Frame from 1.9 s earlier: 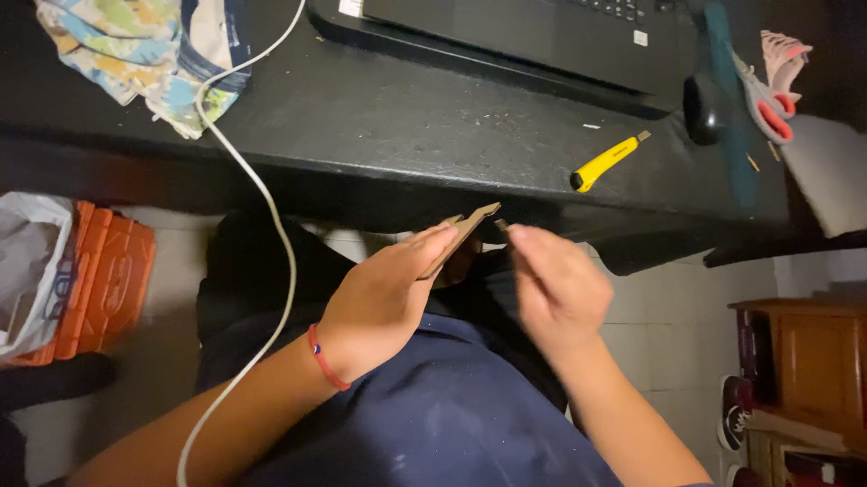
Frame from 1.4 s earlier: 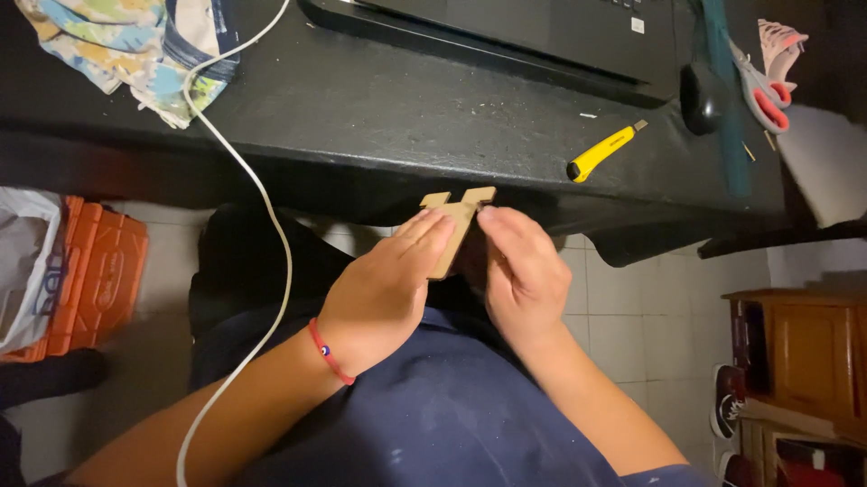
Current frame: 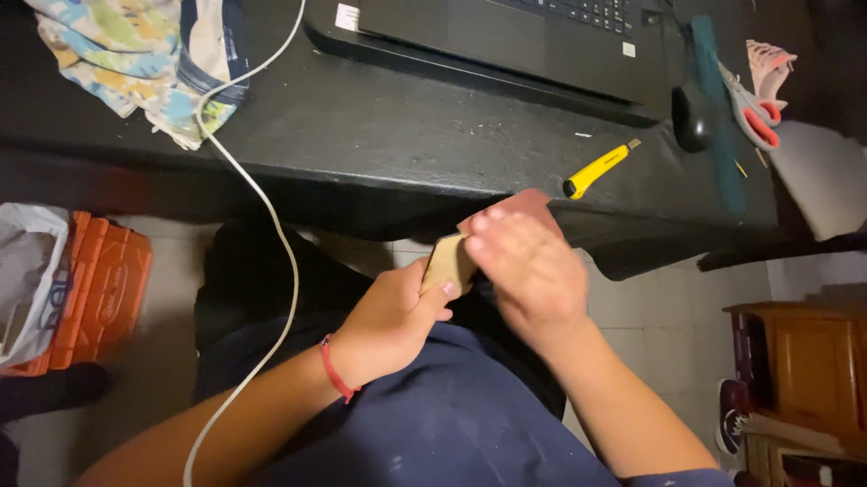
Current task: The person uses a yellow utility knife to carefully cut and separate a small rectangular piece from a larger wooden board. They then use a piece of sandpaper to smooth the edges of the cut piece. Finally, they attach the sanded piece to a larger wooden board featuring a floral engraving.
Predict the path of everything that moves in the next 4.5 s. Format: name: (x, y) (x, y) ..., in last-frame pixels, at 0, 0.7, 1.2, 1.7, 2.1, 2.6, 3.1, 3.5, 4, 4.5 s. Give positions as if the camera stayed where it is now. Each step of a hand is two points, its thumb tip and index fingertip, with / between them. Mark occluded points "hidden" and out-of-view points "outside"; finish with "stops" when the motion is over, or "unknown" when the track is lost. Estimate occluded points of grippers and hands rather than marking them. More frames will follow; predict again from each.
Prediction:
small notched wooden piece: (448, 266) (439, 293) (434, 288) (433, 318) (425, 298) (422, 272) (434, 258) (450, 251) (453, 268) (451, 267)
reddish sandpaper: (515, 214) (487, 244) (483, 257) (466, 242) (460, 231) (444, 233) (492, 283) (494, 290) (498, 299) (560, 248)
left hand: (456, 280)/(449, 271) (441, 307)/(445, 299) (430, 305)/(430, 302) (441, 299)/(438, 286) (436, 296)/(430, 281) (427, 283)/(422, 273) (430, 269)/(428, 261) (429, 273)/(438, 260) (437, 277)/(441, 274) (443, 280)/(460, 253)
right hand: (496, 258)/(466, 241) (468, 277)/(445, 260) (465, 266)/(452, 254) (432, 293)/(408, 277) (436, 267)/(414, 252) (450, 254)/(440, 236) (502, 256)/(487, 224) (440, 271)/(437, 220) (485, 259)/(482, 257) (565, 249)/(565, 187)

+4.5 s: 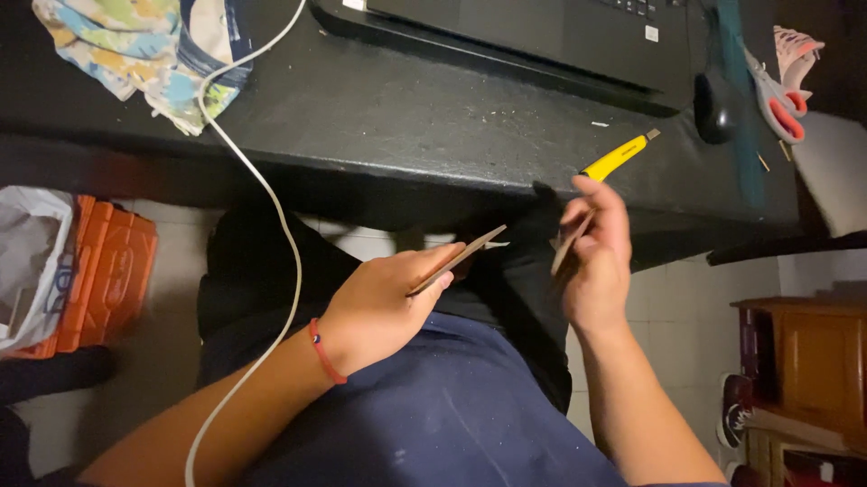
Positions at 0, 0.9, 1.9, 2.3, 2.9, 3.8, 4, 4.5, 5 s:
small notched wooden piece: (458, 260) (445, 265) (402, 271) (405, 266) (420, 271) (538, 303) (518, 224) (511, 206) (481, 203)
reddish sandpaper: (570, 241) (502, 219) (477, 245) (480, 252) (450, 255) (479, 139) (491, 126) stops
left hand: (449, 272)/(467, 245) (452, 282)/(447, 303) (446, 286)/(434, 315) (438, 282)/(438, 301) (427, 278)/(424, 306) (559, 348)/(567, 227) (553, 258)/(565, 218) (446, 150)/(457, 68) (453, 139)/(483, 83)
right hand: (577, 243)/(577, 177) (484, 249)/(470, 236) (446, 299)/(418, 275) (444, 313)/(416, 285) (463, 277)/(447, 264) (545, 202)/(519, 127) (615, 234)/(516, 143) (556, 232)/(507, 202) (536, 229)/(493, 287)

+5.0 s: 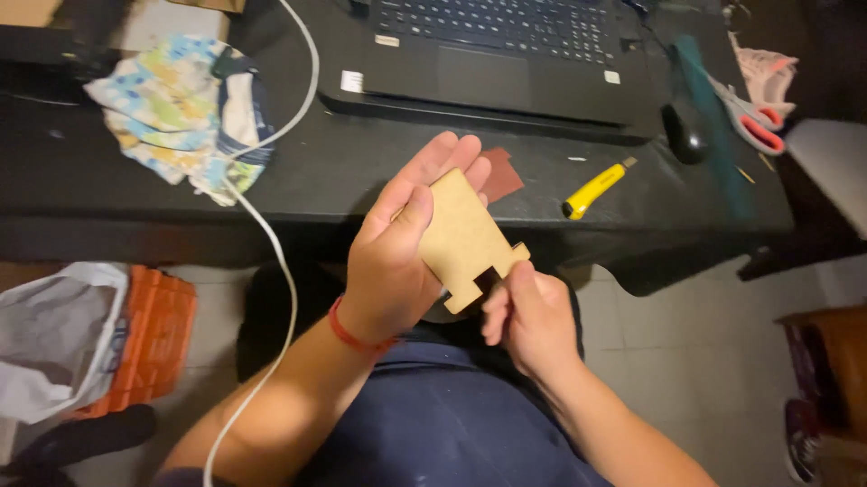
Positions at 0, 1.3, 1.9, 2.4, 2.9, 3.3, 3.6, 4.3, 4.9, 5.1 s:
small notched wooden piece: (463, 238) (553, 158) (537, 163) (536, 171) (534, 175) (532, 172) (528, 179) (526, 189) (528, 160) (516, 178)
roll of masking tape: hidden outside (230, 60) (221, 79) stops
left hand: (425, 189)/(449, 143) outside (219, 72)/(236, 78) outside outside outside outside outside outside (144, 11)/(214, 12)
right hand: (520, 257)/(489, 312) (546, 192)/(516, 200) (538, 191)/(518, 201) (537, 198)/(520, 209) (537, 197)/(514, 213) (533, 199)/(519, 216) (531, 203)/(515, 209) (531, 202)/(511, 215) (534, 187)/(514, 202) (535, 214)/(513, 237)

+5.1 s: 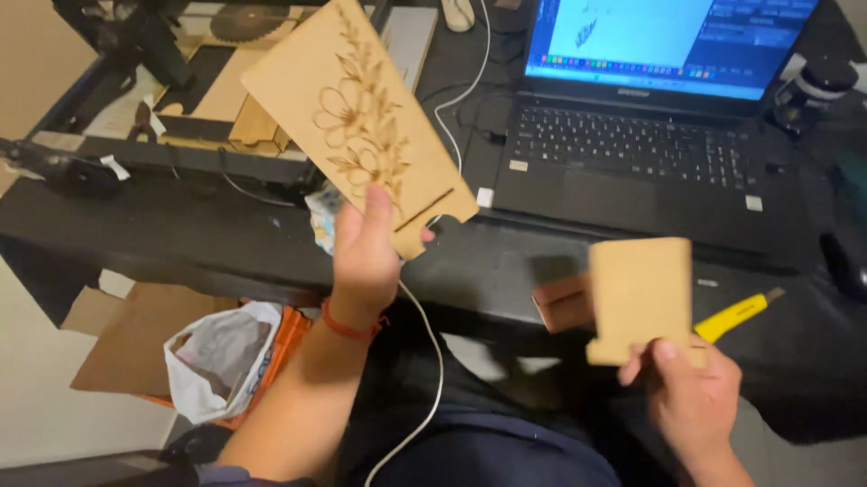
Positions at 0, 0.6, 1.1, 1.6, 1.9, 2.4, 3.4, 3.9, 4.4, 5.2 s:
small notched wooden piece: (641, 300) (536, 353) (543, 368) (542, 364) (547, 368) (569, 367) (558, 374) (548, 368) (554, 381) (545, 378)
wooden board with floral engraving: (359, 126) (454, 220) (476, 252) (488, 263) (509, 285) (553, 276) (549, 275) (550, 273) (567, 283) (568, 286)
left hand: (374, 184)/(409, 173) (471, 278)/(498, 263) (493, 308)/(516, 315) (502, 308)/(530, 316) (515, 317)/(526, 302) (544, 360)/(536, 335) (570, 405)/(555, 338) (550, 384)/(539, 307) (562, 416)/(567, 318) (543, 402)/(549, 319)
right hand: (660, 341)/(635, 358) (575, 380)/(555, 413) (583, 399)/(565, 428) (579, 392)/(562, 420) (582, 389)/(564, 418) (603, 381)/(586, 410) (597, 379)/(590, 421) (588, 364)/(575, 335) (598, 374)/(572, 358) (591, 373)/(563, 359)

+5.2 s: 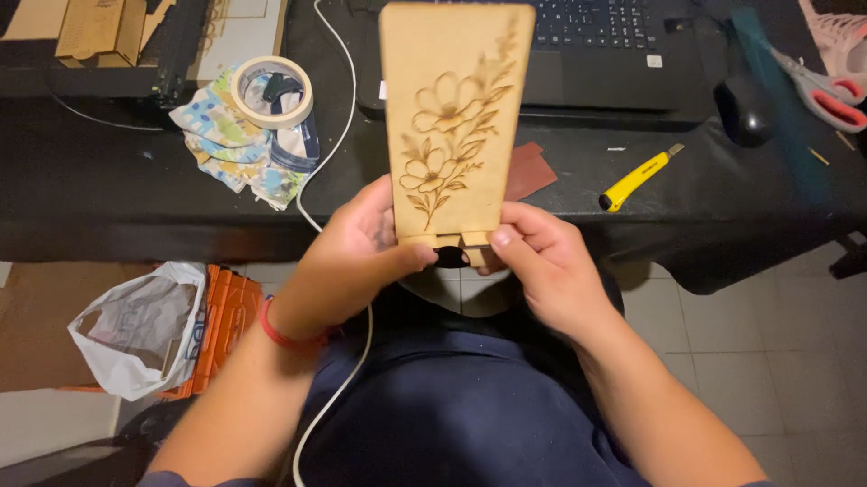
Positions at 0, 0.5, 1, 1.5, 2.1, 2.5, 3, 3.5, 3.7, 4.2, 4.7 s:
small notched wooden piece: (447, 241) (418, 177) (430, 179) (427, 183) (429, 179) (428, 178) (429, 181) (439, 177) (455, 175) (454, 178) (453, 185)
reddish sandpaper: (528, 170) (504, 178) (510, 171) (520, 149) stops
wooden board with floral engraving: (452, 129) (409, 113) (429, 109) (428, 106) (432, 102) (431, 100) (433, 103) (451, 98) (468, 96) (461, 96) (467, 101)
left hand: (436, 252)/(444, 178) (392, 152)/(394, 157) (410, 148)/(418, 148) (404, 158)/(405, 148) (405, 190)/(402, 145) (405, 189)/(400, 139) (391, 194)/(401, 142) (406, 181)/(417, 154) (418, 179)/(425, 160) (429, 194)/(424, 153) (425, 194)/(435, 171)
right hand: (494, 230)/(469, 226) (482, 199)/(486, 179) (493, 196)/(496, 178) (462, 190)/(463, 162) (456, 188)/(464, 156) (456, 189)/(463, 158) (459, 195)/(465, 167) (475, 196)/(477, 174) (490, 189)/(490, 172) (477, 193)/(484, 168) (480, 196)/(483, 184)

